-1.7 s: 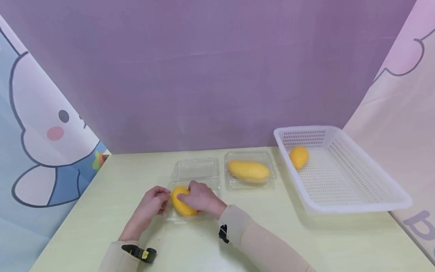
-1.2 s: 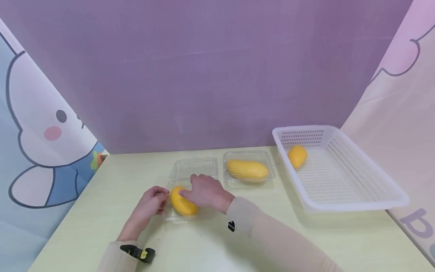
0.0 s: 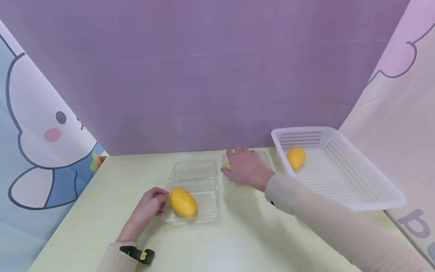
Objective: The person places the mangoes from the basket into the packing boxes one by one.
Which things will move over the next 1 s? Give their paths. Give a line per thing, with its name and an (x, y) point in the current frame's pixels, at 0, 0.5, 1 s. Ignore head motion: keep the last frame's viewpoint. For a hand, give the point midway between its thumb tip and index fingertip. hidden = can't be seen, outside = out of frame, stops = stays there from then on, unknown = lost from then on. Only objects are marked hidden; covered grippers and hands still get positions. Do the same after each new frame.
right hand: (225, 161) (247, 154) unknown

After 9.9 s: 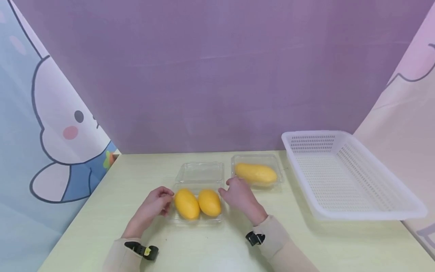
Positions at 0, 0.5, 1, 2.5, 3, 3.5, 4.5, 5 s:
right hand: (222, 189) (220, 187) (219, 183) (224, 168) (225, 178) (227, 190) (227, 202) (226, 205)

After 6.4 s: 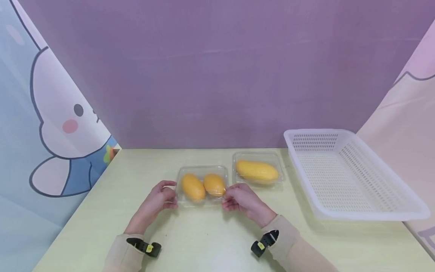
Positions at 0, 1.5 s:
yellow mango: (193, 187) (191, 177)
yellow mango: (215, 185) (211, 174)
clear plastic clamshell box: (203, 186) (200, 175)
right hand: (222, 198) (220, 188)

